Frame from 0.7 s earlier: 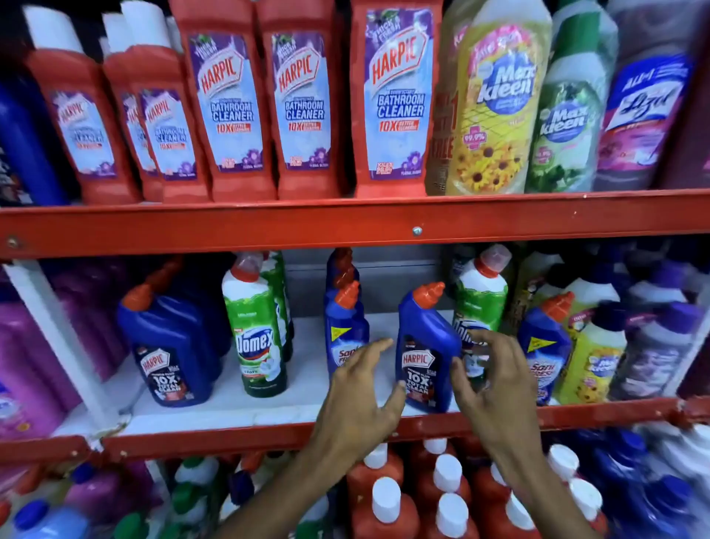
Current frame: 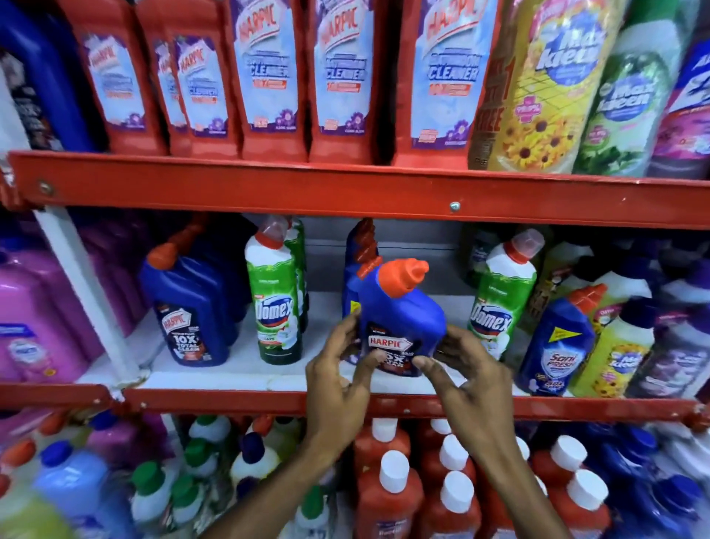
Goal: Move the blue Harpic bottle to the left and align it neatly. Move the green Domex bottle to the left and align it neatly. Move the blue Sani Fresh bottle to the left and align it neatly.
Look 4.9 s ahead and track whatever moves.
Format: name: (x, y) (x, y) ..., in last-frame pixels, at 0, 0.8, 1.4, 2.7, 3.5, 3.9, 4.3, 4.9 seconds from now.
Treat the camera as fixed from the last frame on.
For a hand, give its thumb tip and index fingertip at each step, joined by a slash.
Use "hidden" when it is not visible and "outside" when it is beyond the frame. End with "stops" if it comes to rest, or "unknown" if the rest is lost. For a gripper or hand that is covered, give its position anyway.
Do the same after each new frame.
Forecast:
blue Harpic bottle with orange cap: (399, 322) (163, 322) (168, 331) stops
green Domex bottle: (500, 300) (500, 300) (500, 300) (484, 314) (262, 310) (265, 316) stops
left hand: (377, 349)/(363, 307) (143, 351)/(128, 316) (241, 371)/(219, 314) (467, 352)/(461, 316) (262, 353)/(238, 313) (262, 362)/(230, 321) (386, 387)/(385, 330) (542, 367)/(525, 338)
right hand: (419, 362)/(428, 330) (181, 350)/(194, 330) (297, 357)/(300, 305) (497, 354)/(502, 331) (284, 347)/(287, 323) (295, 359)/(300, 330) (445, 378)/(454, 325) (580, 386)/(589, 355)

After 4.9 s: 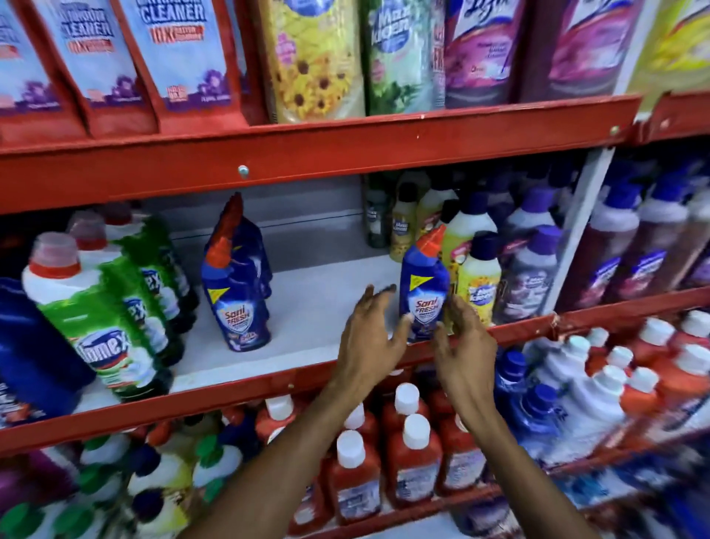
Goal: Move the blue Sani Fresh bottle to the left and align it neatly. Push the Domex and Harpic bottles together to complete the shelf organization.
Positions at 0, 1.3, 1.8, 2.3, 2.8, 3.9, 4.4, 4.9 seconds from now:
blue Harpic bottle with orange cap: (16, 383) (16, 383) (16, 383) (16, 383) (16, 383) (16, 383) (16, 383) (2, 359)
blue Sani Fresh bottle: (424, 289) (232, 327) (233, 326) (234, 326) (225, 328) stops
left hand: (408, 317)/(395, 291) (211, 354)/(205, 328) (194, 335)/(236, 318) (194, 331)/(236, 320) (164, 369)/(164, 340) (43, 361)/(112, 339) outside outside
right hand: (442, 327)/(449, 295) (254, 347)/(261, 328) (255, 327)/(243, 319) (258, 325)/(253, 317) (277, 337)/(270, 319) (124, 355)/(125, 340) (64, 398)/(65, 382) (14, 386)/(59, 350)

